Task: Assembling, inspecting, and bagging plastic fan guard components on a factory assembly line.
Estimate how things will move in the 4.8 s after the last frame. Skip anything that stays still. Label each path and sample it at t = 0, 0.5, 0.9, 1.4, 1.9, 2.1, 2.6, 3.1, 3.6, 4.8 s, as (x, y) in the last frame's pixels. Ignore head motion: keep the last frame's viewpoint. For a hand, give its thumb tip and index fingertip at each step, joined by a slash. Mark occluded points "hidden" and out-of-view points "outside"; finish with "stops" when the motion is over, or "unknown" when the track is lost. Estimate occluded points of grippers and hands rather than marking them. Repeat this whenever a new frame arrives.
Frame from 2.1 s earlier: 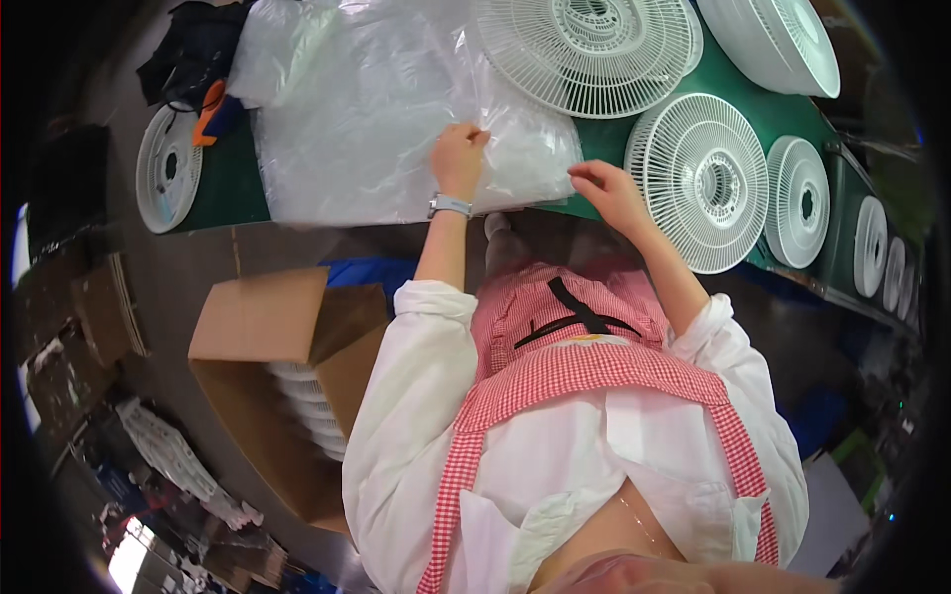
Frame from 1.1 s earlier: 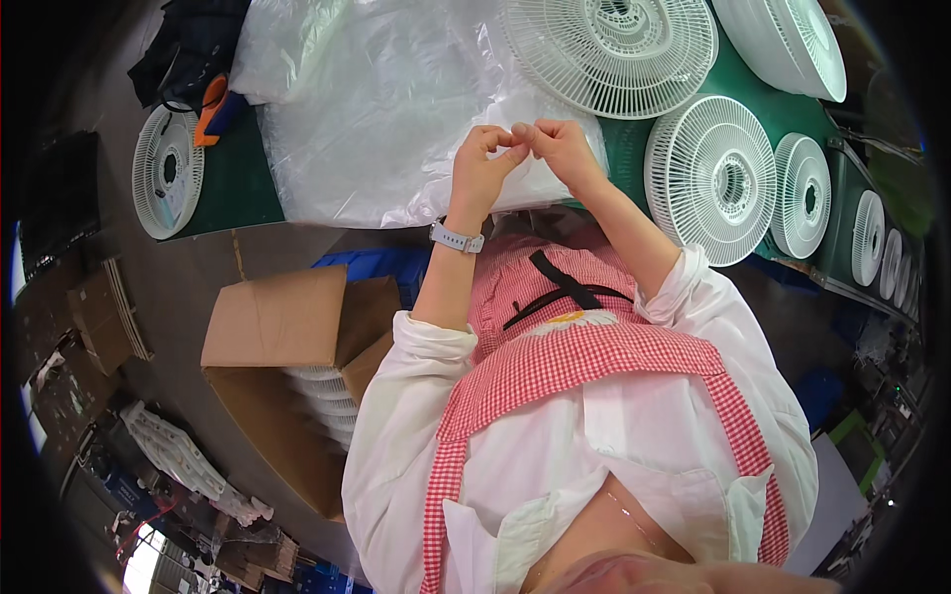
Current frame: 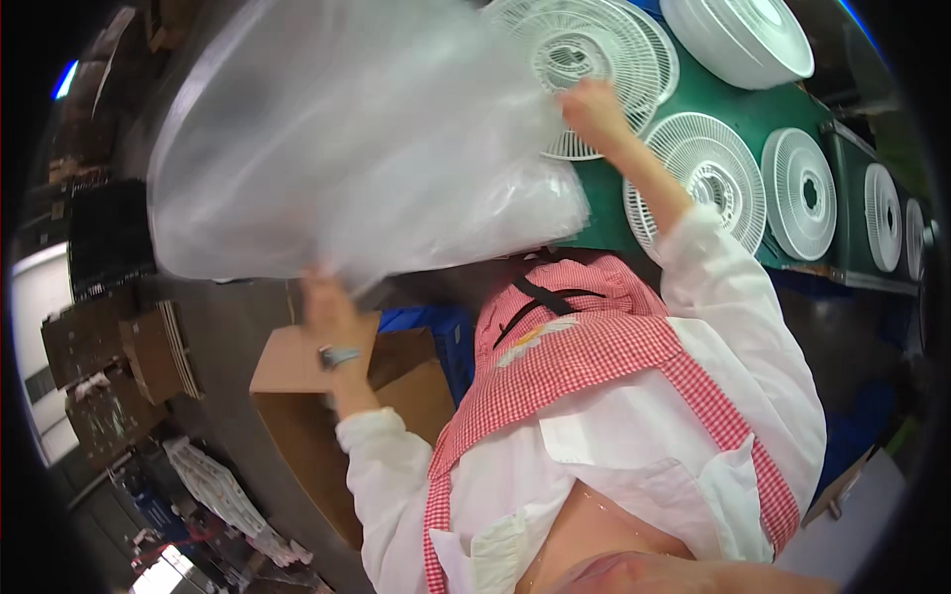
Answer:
clear plastic bag: (357, 141) (418, 169) (411, 168) (361, 194) (429, 209) (451, 216) (425, 215) (438, 204) (437, 199) (329, 460)
assembled white fan guard: (697, 187) (693, 195) (647, 204) (388, 232) (367, 223) (367, 223) (367, 223) (402, 215) (416, 204) (324, 475)
left hand: (331, 285)/(325, 266) (409, 256)/(408, 243) (402, 245)/(383, 202) (404, 295)/(391, 266) (426, 362)/(418, 345) (431, 333)/(419, 318) (499, 265)/(492, 256) (487, 247)/(467, 212) (450, 197)/(418, 196) (383, 498)/(365, 513)
right hand: (583, 112)/(570, 106) (702, 260)/(695, 257) (705, 255)/(678, 242) (486, 163)/(464, 181) (523, 164)/(516, 161) (581, 174)/(582, 165) (523, 274)/(517, 268) (519, 247)/(520, 240) (444, 186)/(436, 180) (354, 455)/(351, 439)

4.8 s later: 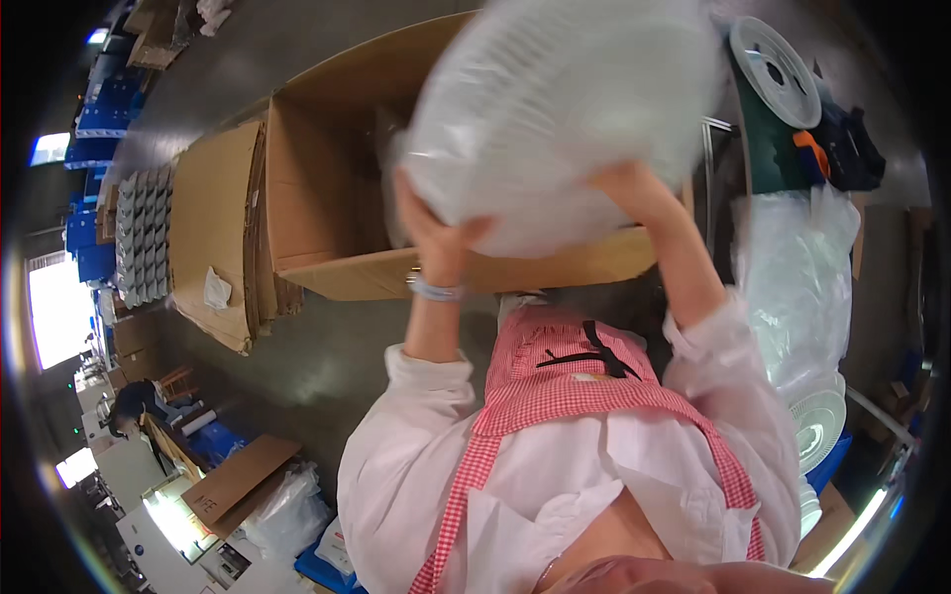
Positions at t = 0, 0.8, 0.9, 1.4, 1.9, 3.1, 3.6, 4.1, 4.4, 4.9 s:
clear plastic bag: (557, 119) (422, 214) (422, 214) hidden hidden hidden hidden hidden hidden hidden
assembled white fan guard: (562, 116) (422, 214) (422, 214) hidden hidden hidden hidden hidden hidden hidden
white rear fan guard: (698, 560) (698, 560) (698, 560) (698, 560) (698, 587) (699, 482) (691, 498) (694, 474) (696, 481) (696, 487)
left hand: (502, 217)/(436, 160) (387, 177)/(377, 170) (409, 138)/(397, 127) (732, 390)/(745, 388) (708, 554)/(726, 566) (663, 505)/(652, 500) (712, 533)/(728, 519) (684, 533)/(693, 534) (681, 541)/(690, 544) (685, 545)/(697, 549)
right hand: (581, 177)/(584, 166) (636, 295)/(642, 287) (670, 361)/(674, 355) (615, 575)/(614, 567) outside (639, 532)/(647, 534) (637, 534)/(643, 537) (643, 540)/(653, 540) (645, 543)/(650, 546) (646, 552)/(649, 554)

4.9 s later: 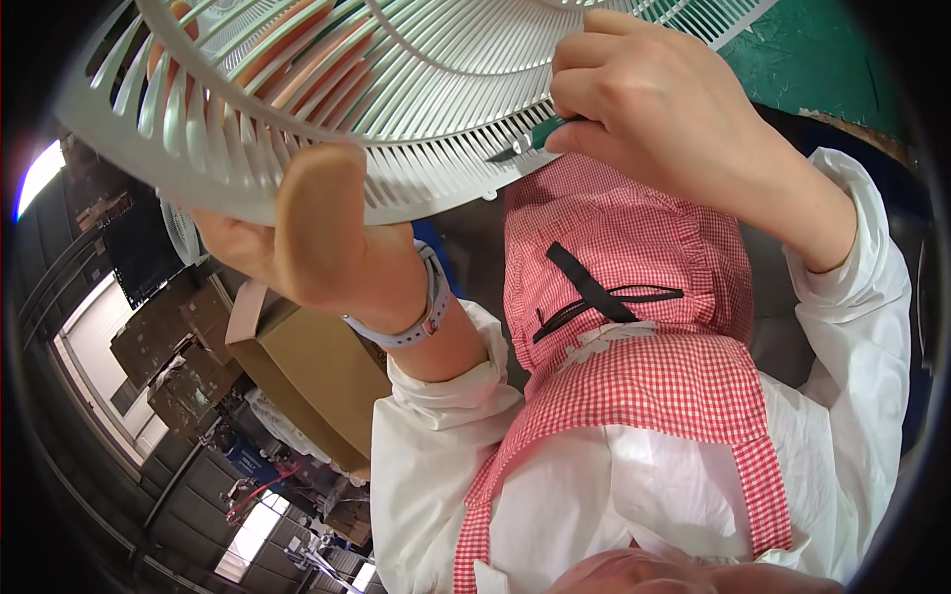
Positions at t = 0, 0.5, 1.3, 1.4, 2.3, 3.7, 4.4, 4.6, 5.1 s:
green utility knife: (553, 131) (539, 113) (553, 123) (557, 123) (538, 106) (580, 99) (587, 97) (591, 110) (586, 105)
left hand: (350, 122)/(275, 126) (341, 115)/(242, 123) (333, 121)/(200, 149) (333, 120)/(201, 148) (334, 121)/(222, 125) (291, 160)/(204, 94) (285, 148)/(183, 81) (285, 154)/(190, 85) (282, 150)/(188, 95)
right hand: (584, 136)/(599, 110) (570, 123)/(587, 98) (573, 128)/(597, 103) (575, 130)/(599, 105) (566, 110)/(582, 92) (538, 128)/(538, 119) (547, 121)/(552, 110) (556, 137)/(554, 124) (553, 135)/(558, 120)

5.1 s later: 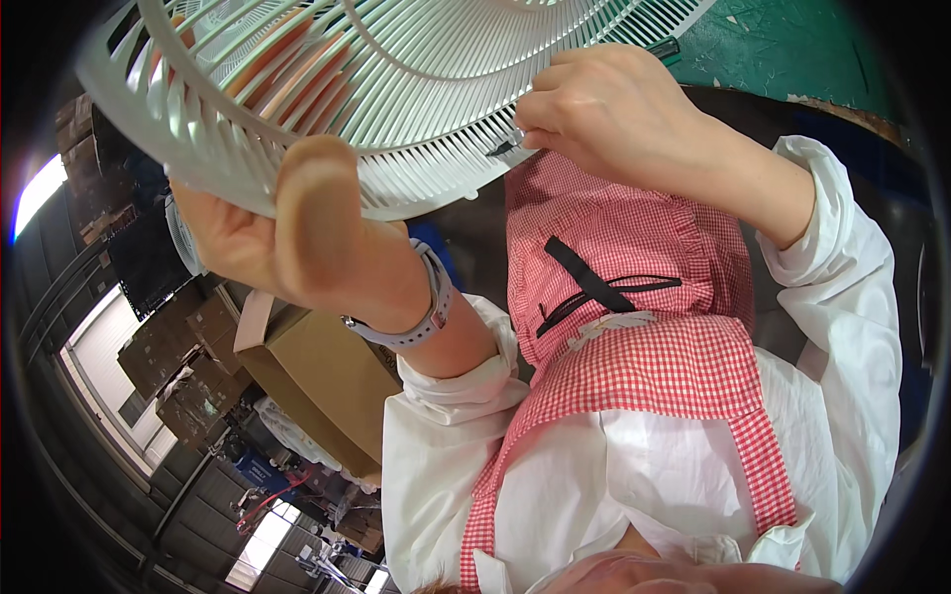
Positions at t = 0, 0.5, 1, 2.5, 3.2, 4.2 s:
white rear fan guard: (395, 71) (397, 70) (396, 70) (402, 66) (401, 66) (411, 58)
green utility knife: (576, 101) (586, 102) (573, 87) (598, 100) (607, 96) (591, 72)
left hand: (296, 148)/(206, 99) (295, 132)/(215, 100) (283, 148)/(234, 109) (280, 128)/(201, 78) (291, 138)/(204, 94) (289, 104)/(254, 94)
right hand: (548, 131)/(551, 117) (553, 127)/(556, 114) (539, 116)/(539, 103) (568, 125)/(569, 112) (574, 116)/(579, 108) (557, 102)/(566, 92)

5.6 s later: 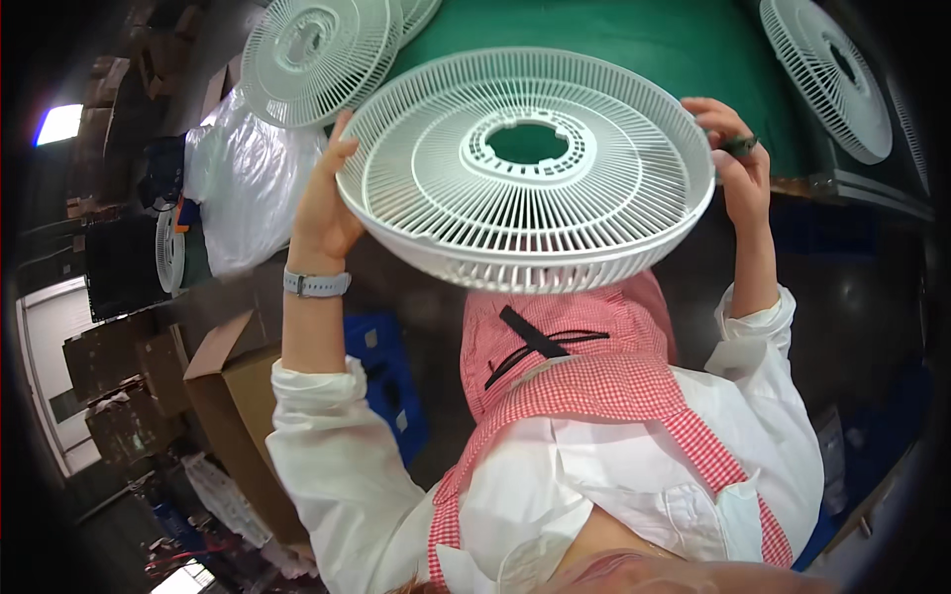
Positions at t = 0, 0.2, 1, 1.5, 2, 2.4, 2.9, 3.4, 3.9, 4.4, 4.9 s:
white rear fan guard: (526, 166) (573, 204) (535, 116) (522, 111) (527, 198) (530, 176) (535, 175) (542, 175) (523, 169) (526, 170) (511, 164)
green utility knife: (736, 146) (821, 155) (726, 152) (714, 26) outside outside outside outside outside hidden hidden
left hand: (351, 136)/(356, 110) (310, 182)/(346, 133) (400, 216)/(384, 177) (434, 219)/(329, 107) (497, 225)/(553, 170) (548, 237)/(556, 186) (555, 186)/(544, 149) (563, 225)/(567, 174) (529, 224)/(538, 169) (534, 260)/(552, 201) (428, 155)/(429, 103)
right hand: (715, 161)/(699, 131) (811, 152)/(773, 136) (726, 107)/(686, 120) (678, 1)/(659, 9) outside/(592, 2) outside outside outside outside stops

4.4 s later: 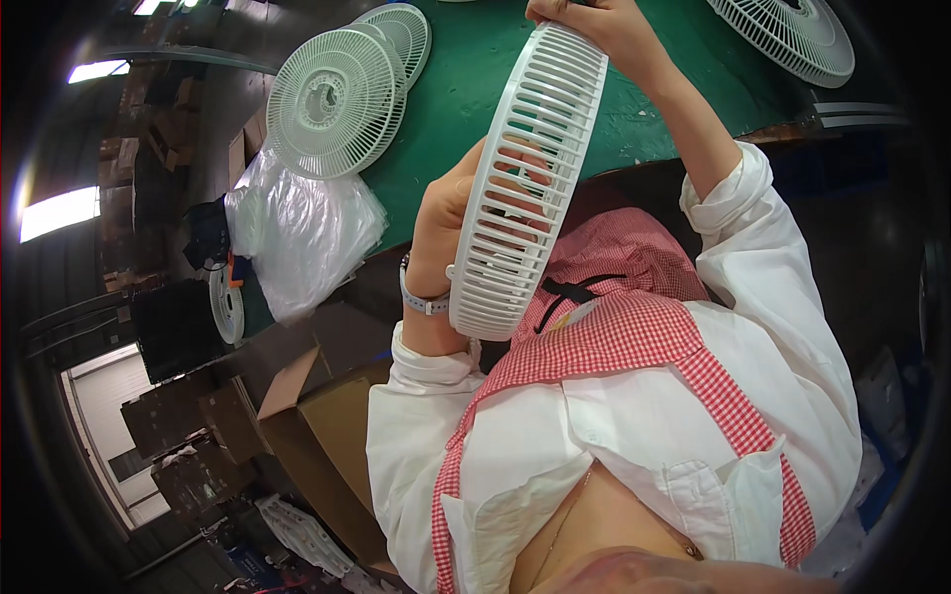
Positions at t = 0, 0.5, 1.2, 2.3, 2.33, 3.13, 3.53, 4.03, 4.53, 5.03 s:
white rear fan guard: (528, 181) (521, 178) (571, 190) (552, 183) (550, 183) (553, 178) (546, 180) (535, 182) (537, 180) (562, 162)
green utility knife: hidden hidden hidden hidden hidden hidden outside (548, 2) (550, 2) outside
left hand: (543, 244)/(546, 200) (455, 186)/(447, 149) (533, 208)/(575, 188) (571, 204)/(568, 173) (571, 208)/(569, 176) (567, 230)/(564, 200) (563, 198)/(562, 175) (571, 173)/(564, 143) (574, 171)/(564, 143) (561, 309)/(516, 232)
right hand: (533, 1)/(536, 23) (536, 2)/(540, 23) (521, 15)/(541, 27) (523, 5)/(547, 25) (521, 5)/(545, 24) (522, 2)/(545, 23) (518, 5)/(543, 25) (513, 9)/(533, 20) (517, 8)/(534, 18) outside/(572, 13)

